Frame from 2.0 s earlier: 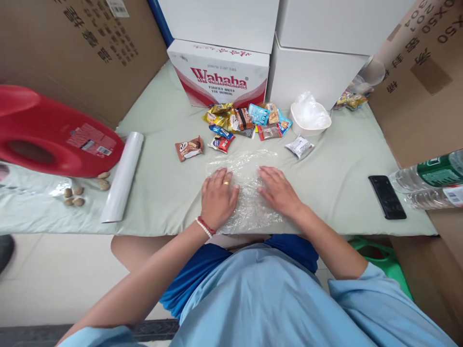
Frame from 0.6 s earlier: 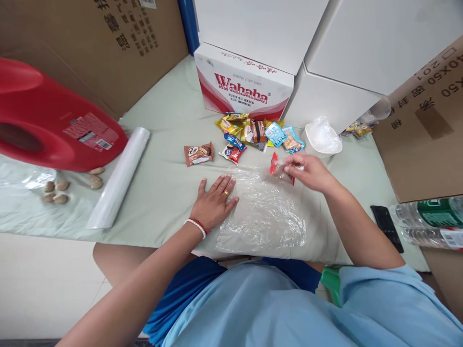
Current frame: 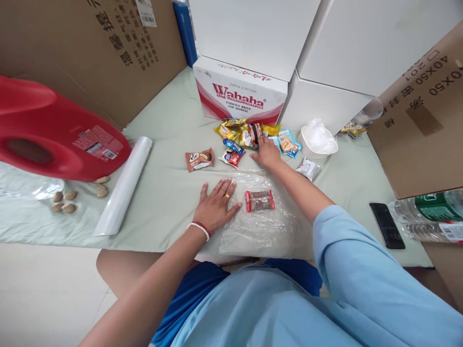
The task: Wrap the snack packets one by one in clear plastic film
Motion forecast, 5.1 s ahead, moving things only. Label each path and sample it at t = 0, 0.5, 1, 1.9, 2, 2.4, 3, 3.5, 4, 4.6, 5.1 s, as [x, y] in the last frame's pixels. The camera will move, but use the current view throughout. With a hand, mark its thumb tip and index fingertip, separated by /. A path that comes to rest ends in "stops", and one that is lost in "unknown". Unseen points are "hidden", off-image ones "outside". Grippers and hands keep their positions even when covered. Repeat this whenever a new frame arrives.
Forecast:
clear plastic film sheet: [260, 216] [260, 216] [260, 216] [260, 216] [260, 216] [260, 216] [263, 215] [267, 197] [270, 193] [256, 196] [264, 204]
red-edged brown snack packet: [260, 200] [260, 200] [260, 200] [256, 206] [258, 207] [257, 204] [269, 206] [269, 206] hidden hidden hidden
dark and white snack packet: [266, 155] [274, 161] [258, 206] [265, 205] [266, 206] [265, 204] [270, 203] [270, 203] [272, 200] [262, 197] [261, 201]
right hand: [254, 152]/[260, 141] [278, 164]/[276, 163] [265, 215]/[252, 198] [266, 216]/[262, 192] [264, 218]/[260, 191] [264, 213]/[261, 193] [287, 248]/[285, 215] [292, 204]/[289, 205] [280, 177]/[278, 167] [271, 200]/[262, 198] [272, 210]/[257, 208]

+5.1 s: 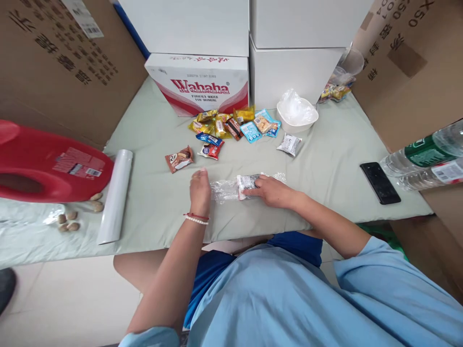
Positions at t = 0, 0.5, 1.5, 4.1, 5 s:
clear plastic film sheet: [246, 187] [256, 183] [242, 183] [343, 96] [343, 96]
left hand: [207, 173]/[214, 173] [249, 178]/[251, 178] [243, 196]/[247, 194] unknown
right hand: [258, 192]/[244, 193] [257, 197]/[243, 193] [248, 178]/[248, 179] [295, 108]/[295, 105] unknown

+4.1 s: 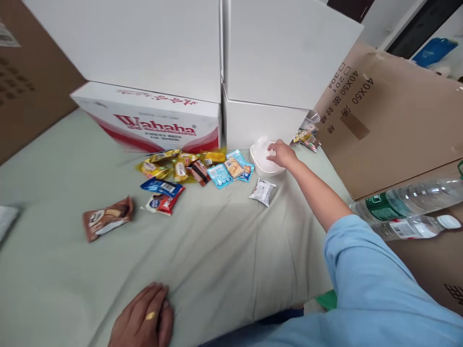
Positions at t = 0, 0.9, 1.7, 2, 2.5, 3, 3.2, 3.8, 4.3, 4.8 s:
clear plastic film sheet: [266, 148] hidden [209, 289] [215, 298] [199, 318] [193, 307] [196, 304] [207, 307] [198, 303] [215, 295]

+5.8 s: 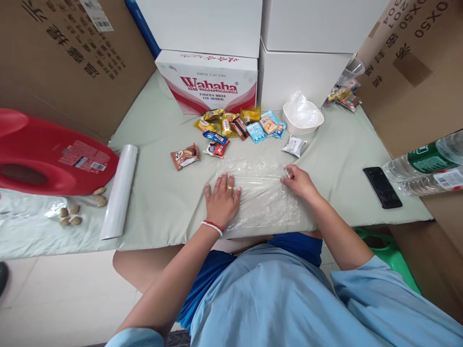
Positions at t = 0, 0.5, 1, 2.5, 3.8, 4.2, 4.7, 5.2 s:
light blue snack packet: [256, 132] [256, 132] [256, 132] [256, 132] [255, 186] stops
left hand: [239, 189]/[233, 177] [242, 181]/[239, 170] [236, 183]/[232, 168] [228, 191]/[226, 175] stops
right hand: [281, 180]/[283, 170] [256, 187]/[253, 176] [279, 192]/[276, 181] [258, 154]/[258, 147] [254, 197]/[247, 174] [254, 193]/[245, 177] [254, 199]/[243, 175] [255, 196]/[246, 179]

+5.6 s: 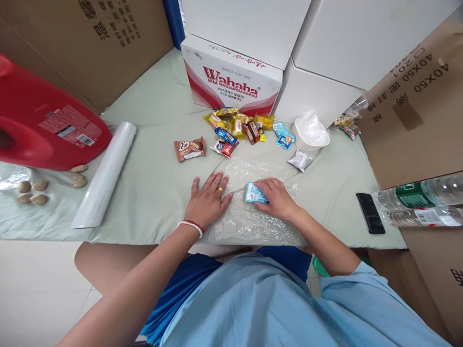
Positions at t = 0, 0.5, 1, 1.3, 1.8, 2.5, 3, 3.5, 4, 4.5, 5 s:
clear plastic film sheet: [255, 205] [255, 205] [260, 203] [264, 193] [260, 185] [264, 187] [261, 191] [257, 191] [268, 193] [269, 198] [258, 188]
left hand: [231, 194]/[230, 177] [227, 194]/[225, 176] [221, 236]/[222, 234] [221, 216]/[221, 216] [228, 176]/[228, 175] [255, 195]/[258, 187] [250, 197]/[252, 202] unknown
right hand: [256, 203]/[253, 184] [261, 206]/[259, 188] [286, 242]/[281, 242] [292, 221]/[288, 225] [289, 186]/[286, 189] [263, 169]/[260, 167] [258, 197]/[246, 191] [257, 201]/[245, 200] [256, 212]/[251, 208] [284, 196]/[283, 193] [269, 185]/[269, 187]

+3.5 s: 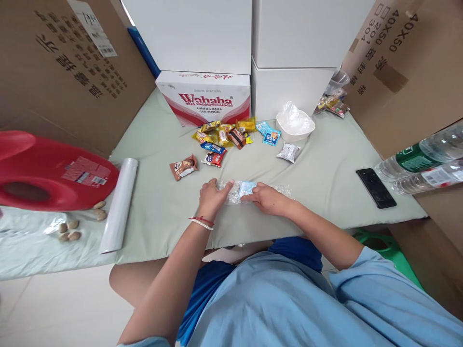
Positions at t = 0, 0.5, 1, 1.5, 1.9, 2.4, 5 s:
clear plastic film sheet: [250, 191] [259, 190] [263, 195] [250, 188] [248, 190] [257, 192] hidden
right hand: [252, 199]/[242, 202] [253, 210]/[248, 208] [278, 189]/[278, 187] [260, 182]/[260, 184] [253, 185]/[252, 185] [261, 190]/[261, 188] [304, 105]/[309, 107]

